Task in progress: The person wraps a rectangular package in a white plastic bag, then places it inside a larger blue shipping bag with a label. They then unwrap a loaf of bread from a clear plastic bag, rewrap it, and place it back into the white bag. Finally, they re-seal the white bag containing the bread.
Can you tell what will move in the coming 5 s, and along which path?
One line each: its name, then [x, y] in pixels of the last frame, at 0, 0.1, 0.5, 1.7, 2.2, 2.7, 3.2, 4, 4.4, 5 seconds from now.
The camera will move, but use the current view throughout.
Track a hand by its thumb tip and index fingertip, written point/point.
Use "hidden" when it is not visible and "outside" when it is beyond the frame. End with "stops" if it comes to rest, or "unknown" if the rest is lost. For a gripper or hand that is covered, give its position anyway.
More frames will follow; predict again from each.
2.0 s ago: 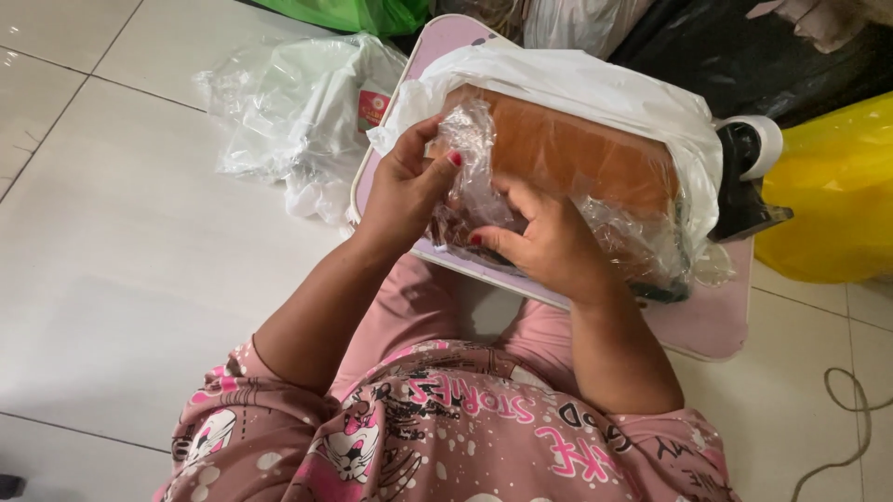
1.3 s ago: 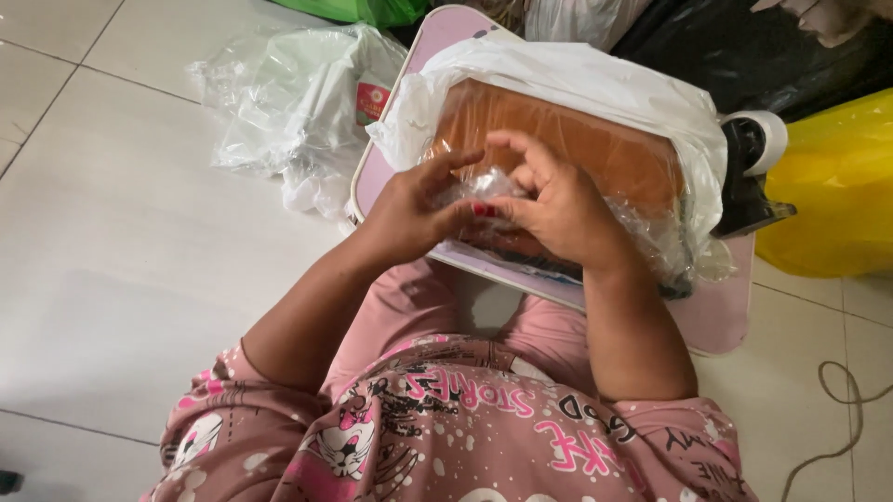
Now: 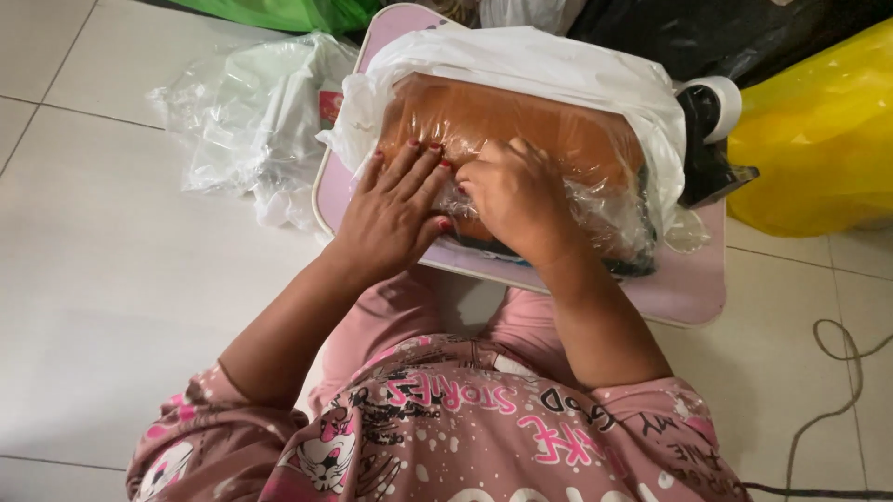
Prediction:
brown bundle in clear plastic wrap: [519, 167] [528, 174] [519, 175] [501, 163] [501, 163] [501, 163] [501, 163] [509, 173] [514, 174] [495, 172]
piece of clear tape: hidden hidden hidden hidden [763, 182] [701, 159] [585, 164] [510, 185] [477, 164] [469, 160]
left hand: [448, 219]/[449, 163] [451, 223]/[449, 161] [527, 221]/[527, 141] [690, 167]/[690, 175] [705, 155]/[696, 162] [673, 184]/[675, 164] [554, 185]/[551, 183] [462, 191]/[452, 170] [458, 178]/[453, 172] [427, 221]/[391, 183]
right hand: [467, 184]/[474, 186] [468, 185]/[470, 180] [680, 180]/[684, 171] [734, 182]/[733, 184] [780, 181]/[773, 180] [727, 159]/[718, 154] [598, 160]/[610, 123] [512, 174]/[514, 172] [477, 156]/[481, 147] [467, 167]/[477, 140]

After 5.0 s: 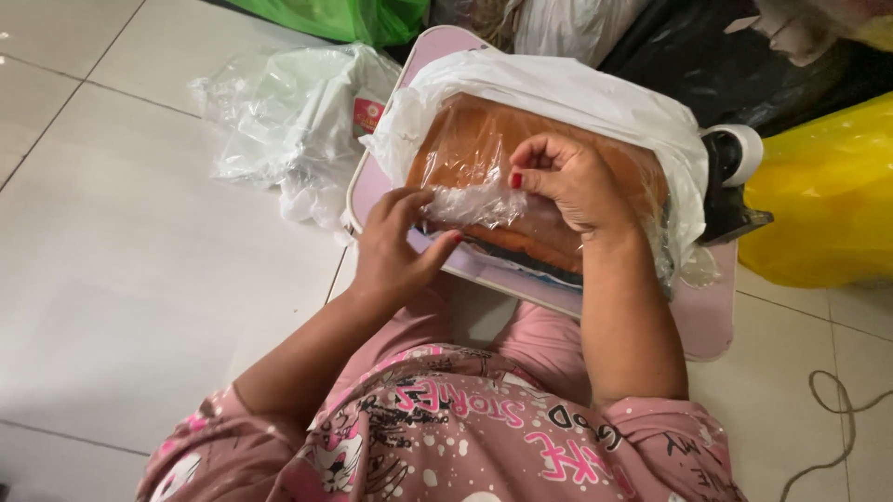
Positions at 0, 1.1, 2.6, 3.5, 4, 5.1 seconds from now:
white plastic bag: [551, 86] [551, 86] [552, 95] [532, 130] [527, 123] [561, 156]
brown bundle in clear plastic wrap: [530, 192] [536, 192] [539, 197] [554, 206] [569, 209] [671, 254]
piece of clear tape: [507, 179] [488, 180] hidden hidden hidden hidden
left hand: [461, 233]/[430, 194] [466, 192]/[463, 184] [405, 177]/[373, 138] [375, 173]/[379, 185] [579, 273]/[611, 241] [503, 306]/[514, 285]
right hand: [504, 185]/[515, 160] [492, 182]/[505, 159] [507, 229]/[517, 205] [586, 225]/[591, 207] [683, 235]/[695, 226] [753, 299]/[806, 287]

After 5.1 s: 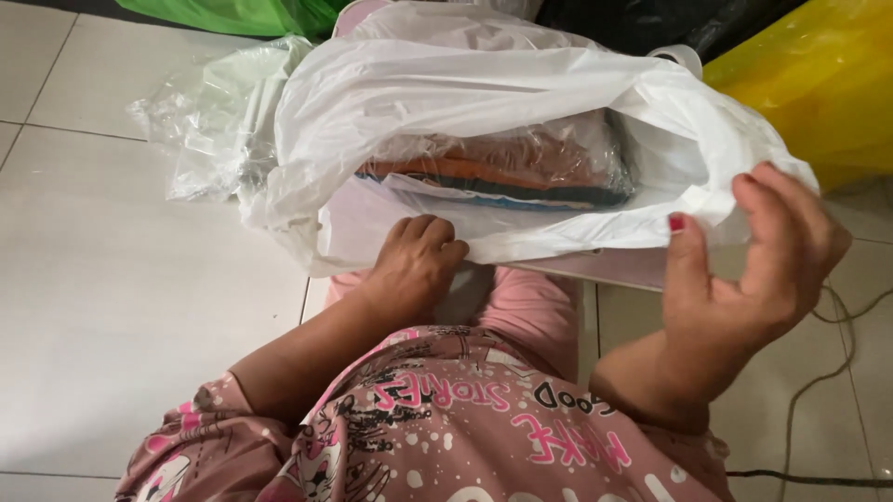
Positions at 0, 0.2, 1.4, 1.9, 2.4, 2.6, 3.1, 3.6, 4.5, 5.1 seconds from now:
white plastic bag: [481, 105] [483, 103] [486, 146] [491, 135] [501, 128] [511, 126] [466, 157] [497, 159] stops
left hand: [454, 272]/[459, 248] [471, 278]/[465, 263] [473, 283]/[454, 268] [471, 289]/[466, 277] [467, 305]/[468, 299] [489, 361]/[491, 352] [386, 254]/[395, 234] [398, 232]/[399, 202] [375, 242]/[380, 233] [367, 207]/[350, 201]
right hand: [678, 211]/[721, 187] [564, 213]/[589, 182] [476, 239]/[480, 220] [484, 255]/[477, 229] [515, 311]/[520, 295] [554, 289]/[571, 263] [501, 278]/[489, 247] [592, 247]/[610, 207] [577, 243]/[577, 230] [619, 232]/[634, 243]

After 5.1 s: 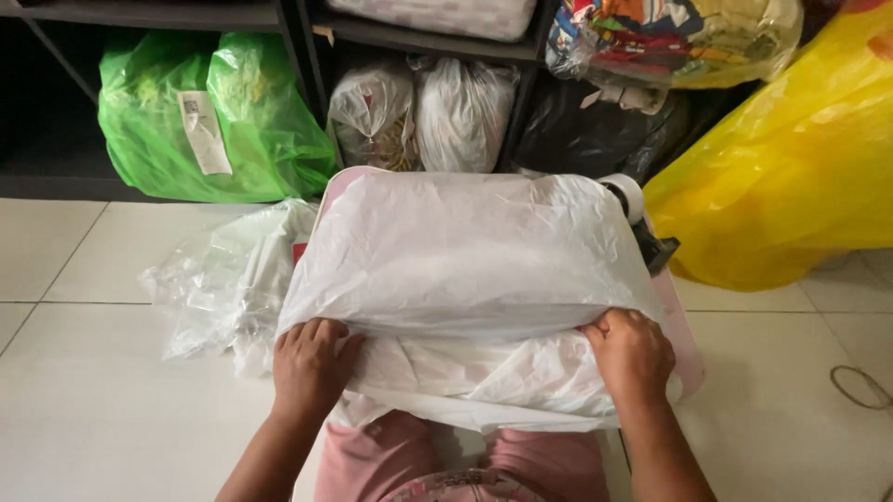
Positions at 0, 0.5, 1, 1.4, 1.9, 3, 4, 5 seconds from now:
white plastic bag: [472, 286] [461, 286] [457, 275] [465, 274] [476, 270] [451, 256] [454, 270] [457, 267]
left hand: [356, 339]/[341, 336] [357, 333]/[339, 326] [322, 316]/[305, 315] [322, 311]/[318, 315] [369, 328]/[368, 309] [443, 332]/[444, 308] [474, 357]/[466, 320] [449, 342]/[445, 351]
right hand: [589, 333]/[605, 341] [588, 331]/[592, 321] [584, 313]/[594, 317] [596, 311]/[601, 324] [597, 334]/[603, 317] [529, 299]/[532, 299] [520, 321]/[515, 282] [458, 363]/[467, 320]

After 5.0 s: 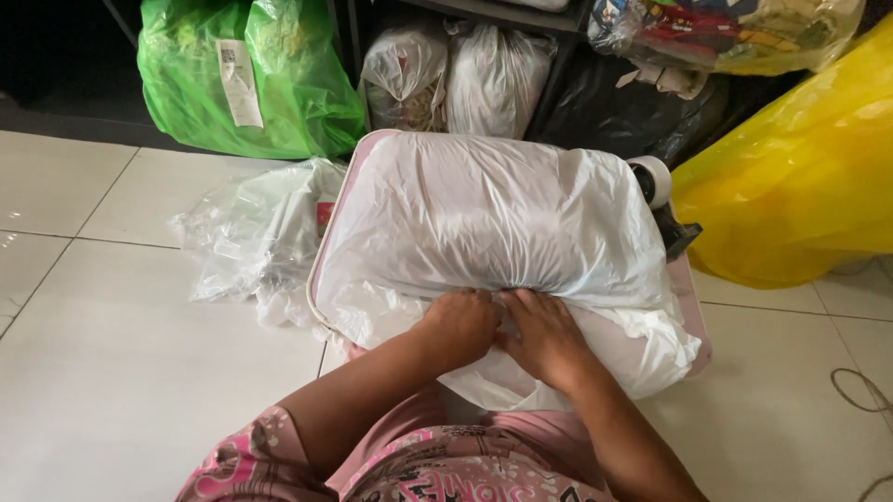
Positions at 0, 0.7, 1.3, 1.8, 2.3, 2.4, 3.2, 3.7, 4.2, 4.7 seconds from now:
white plastic bag: [500, 244] [501, 239] [506, 248] [505, 249] [502, 247] [498, 243] [490, 225] [501, 225] stops
left hand: [485, 318]/[480, 325] [509, 323]/[489, 289] [510, 324]/[496, 282] [505, 326]/[493, 288] [507, 342]/[499, 307] [509, 339]/[503, 305] [357, 179]/[354, 181] [293, 174]/[326, 191] [343, 260]/[304, 225] [393, 204]/[381, 186]
right hand: [493, 338]/[504, 297] [510, 329]/[508, 283] [513, 332]/[511, 292] [554, 421]/[546, 378] [560, 366]/[546, 349] [576, 330]/[563, 318] [494, 140]/[491, 125] [498, 169]/[490, 161] [667, 270]/[703, 240] [601, 213]/[609, 211]

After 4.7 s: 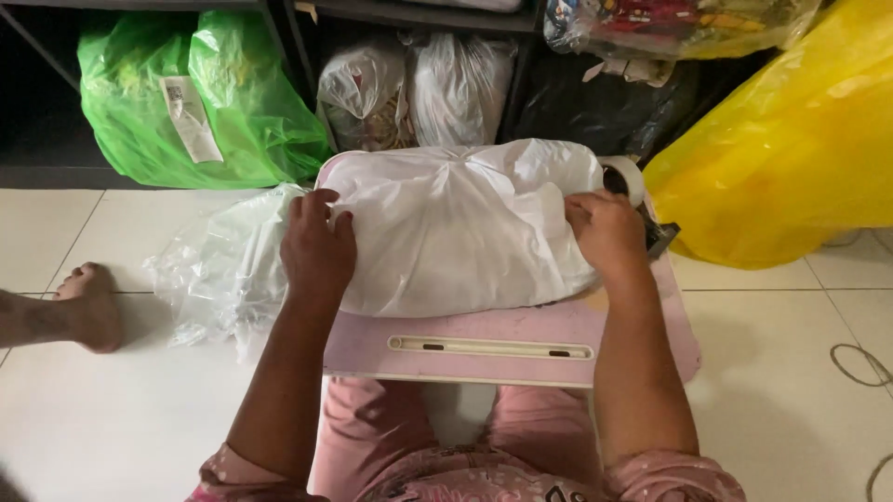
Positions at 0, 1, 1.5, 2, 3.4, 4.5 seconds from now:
white plastic bag: [460, 230] [450, 230] [444, 229] [441, 234] [470, 187] [448, 269]
left hand: [348, 219]/[333, 203] [396, 266]/[375, 247] [386, 262]/[370, 253] [342, 305]/[295, 275] [332, 225]/[341, 192] [317, 221]/[318, 232]
right hand: [557, 210]/[566, 207] [554, 264]/[557, 235] [554, 250]/[565, 232] [576, 283]/[601, 264] [606, 208]/[611, 208] [566, 207]/[562, 218]

